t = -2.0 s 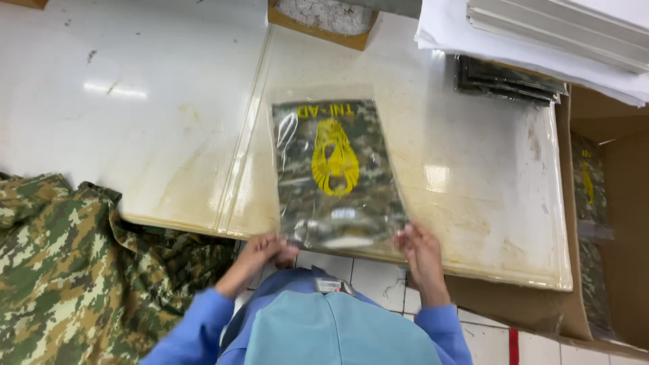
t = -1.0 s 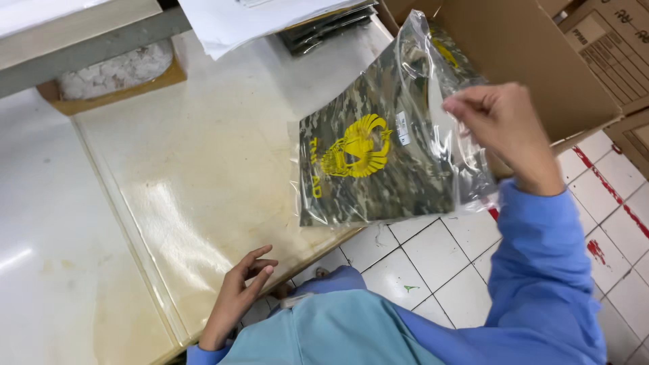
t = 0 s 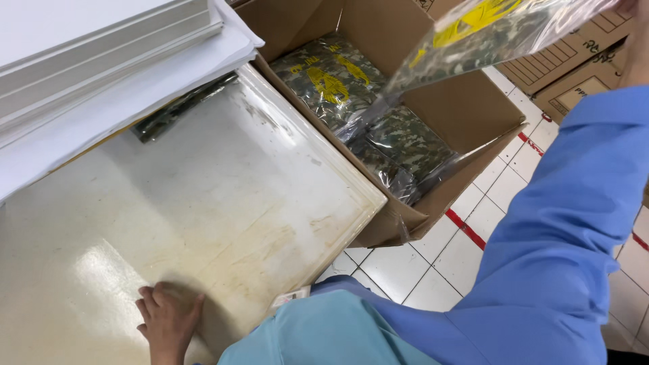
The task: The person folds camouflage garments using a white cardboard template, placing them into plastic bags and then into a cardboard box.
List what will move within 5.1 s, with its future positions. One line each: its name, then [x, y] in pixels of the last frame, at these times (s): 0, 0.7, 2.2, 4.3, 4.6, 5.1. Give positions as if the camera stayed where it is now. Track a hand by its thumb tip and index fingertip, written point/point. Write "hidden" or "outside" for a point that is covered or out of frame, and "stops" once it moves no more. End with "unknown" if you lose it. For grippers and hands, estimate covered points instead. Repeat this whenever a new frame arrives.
camouflage T-shirt: hidden hidden outside [106, 256] [147, 344] [112, 320]
left hand: [204, 304]/[159, 292] [208, 301]/[170, 288] outside outside outside outside

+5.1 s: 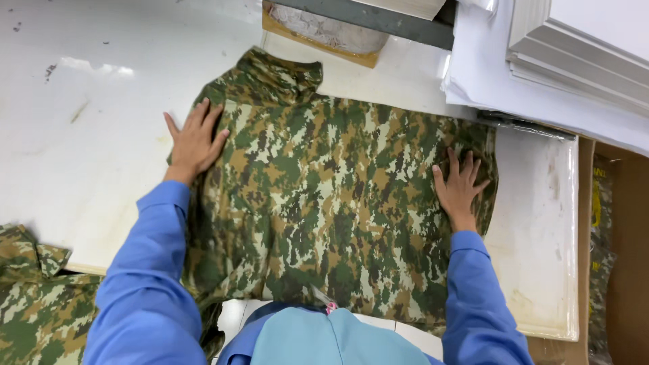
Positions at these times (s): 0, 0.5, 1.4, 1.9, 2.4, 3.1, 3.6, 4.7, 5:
camouflage T-shirt: [335, 198] [328, 199] [331, 186] [337, 132] stops
white cardboard template: hidden hidden hidden hidden hidden outside outside [215, 137] [269, 206]
left hand: [232, 138]/[225, 115] [235, 209]/[224, 184] [238, 216]/[224, 189] [237, 218]/[224, 191] [299, 130]/[291, 105] [311, 142]/[304, 114] [331, 297]/[333, 267] [131, 225]/[186, 197] [173, 215]/[193, 200]
right hand: [434, 174]/[452, 157] [467, 267]/[481, 279] [503, 278]/[501, 290] [506, 303]/[517, 328] [441, 149]/[456, 136] [546, 33]/[551, 15] [592, 29]/[593, 25] [386, 184]/[384, 177] [384, 157]/[373, 153]

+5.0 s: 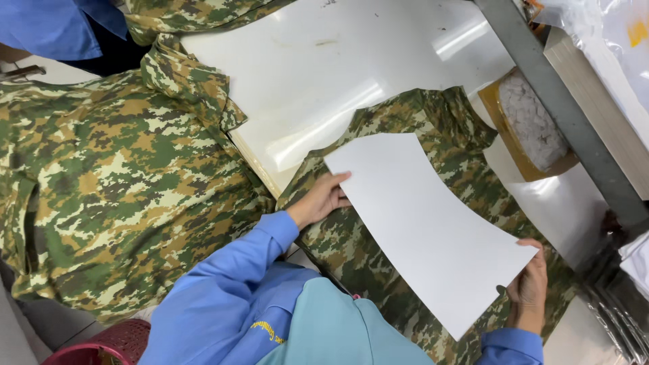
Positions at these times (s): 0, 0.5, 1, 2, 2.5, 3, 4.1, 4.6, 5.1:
camouflage T-shirt: [456, 198] [456, 198] [456, 198] [456, 198] [456, 198] [456, 198] [453, 250] [451, 247] [445, 245]
white cardboard template: [426, 228] [389, 188] [380, 181] [377, 186] [375, 185] [380, 184] [398, 151] stops
left hand: [349, 178]/[360, 175] [315, 191]/[309, 171] [301, 178]/[299, 167] [296, 173]/[293, 161] [297, 171]/[292, 159] [300, 231]/[278, 207] [401, 157]/[402, 162] [408, 174]/[414, 169] [410, 229]/[437, 226]
right hand: [523, 257]/[520, 249] [463, 217]/[470, 204] [452, 207]/[461, 194] [452, 213]/[459, 200] [451, 211]/[459, 193] [413, 237]/[397, 209] [428, 236]/[433, 228] [445, 211]/[460, 191] [424, 278]/[447, 263]

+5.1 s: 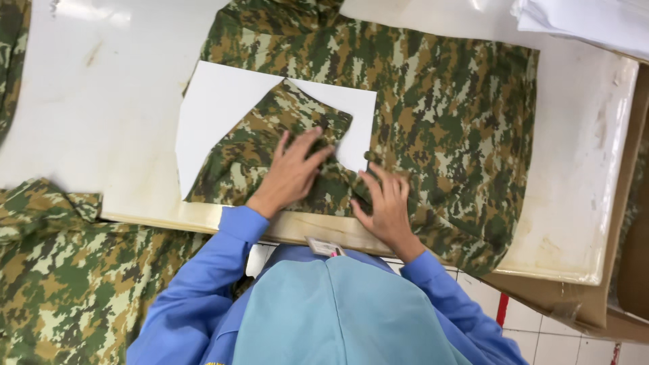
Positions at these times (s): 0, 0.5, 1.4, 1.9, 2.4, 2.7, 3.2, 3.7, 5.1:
camouflage T-shirt: [380, 137] [385, 144] [380, 129] [373, 125] [381, 125] [368, 150] [365, 152] [376, 154] [377, 178]
left hand: [312, 172]/[329, 152] [348, 161]/[345, 157] [347, 169]/[359, 151] outside outside [245, 211]/[257, 202] [354, 146]/[358, 143] [388, 158]/[390, 154] [247, 208]/[257, 189]
right hand: [359, 202]/[364, 174] [533, 236]/[540, 225] [523, 178]/[539, 172] [516, 53]/[525, 42] [538, 81]/[545, 77] [530, 165]/[529, 153] [541, 166]/[534, 160] [529, 165]/[523, 152] [275, 215]/[273, 199]

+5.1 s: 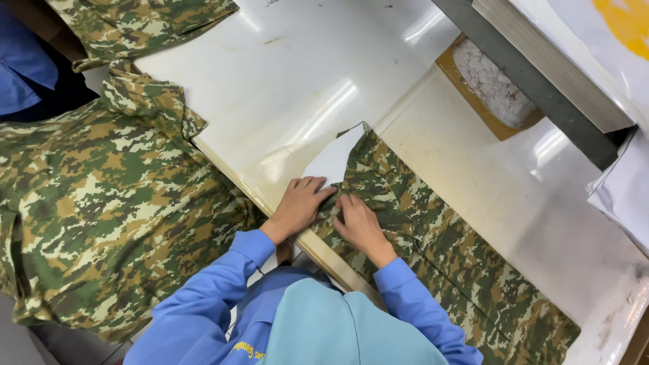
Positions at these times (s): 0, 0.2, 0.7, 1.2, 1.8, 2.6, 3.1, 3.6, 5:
camouflage T-shirt: [431, 248] [430, 245] [432, 259] [436, 261] [433, 254] [438, 260] [435, 240] [426, 218] [415, 247]
left hand: [319, 206]/[335, 197] [322, 204]/[335, 195] [339, 196]/[330, 191] [348, 185]/[346, 187] [340, 185]/[336, 188] [344, 180]/[343, 180] [344, 178]/[342, 180] [344, 176]/[341, 180] [340, 187]/[335, 181]
right hand: [334, 226]/[339, 213] [336, 237]/[333, 230] [342, 205]/[347, 193] [352, 204]/[351, 194] [348, 194]/[346, 191] [361, 220]/[353, 197] [496, 105]/[488, 96] [502, 80]/[514, 77] [337, 169]/[330, 171]

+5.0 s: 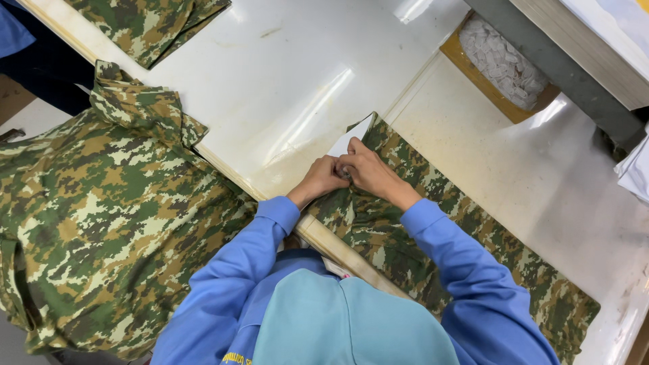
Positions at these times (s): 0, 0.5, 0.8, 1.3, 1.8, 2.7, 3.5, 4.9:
camouflage T-shirt: [431, 243] [429, 237] [431, 236] [430, 243] [447, 245] [447, 245] [445, 251] [352, 192]
left hand: [350, 188]/[344, 182] [351, 186]/[350, 172] [350, 188]/[343, 163] [349, 185]/[342, 164] [345, 177]/[348, 149] [444, 261]/[446, 258] [494, 308]/[515, 290] [302, 211]/[304, 208]
right hand: [349, 173]/[343, 176] [358, 170]/[345, 176] [359, 170]/[345, 175] [357, 177]/[356, 180] [389, 260]/[385, 243] [530, 344]/[534, 339] [589, 352]/[591, 356] [411, 22]/outside

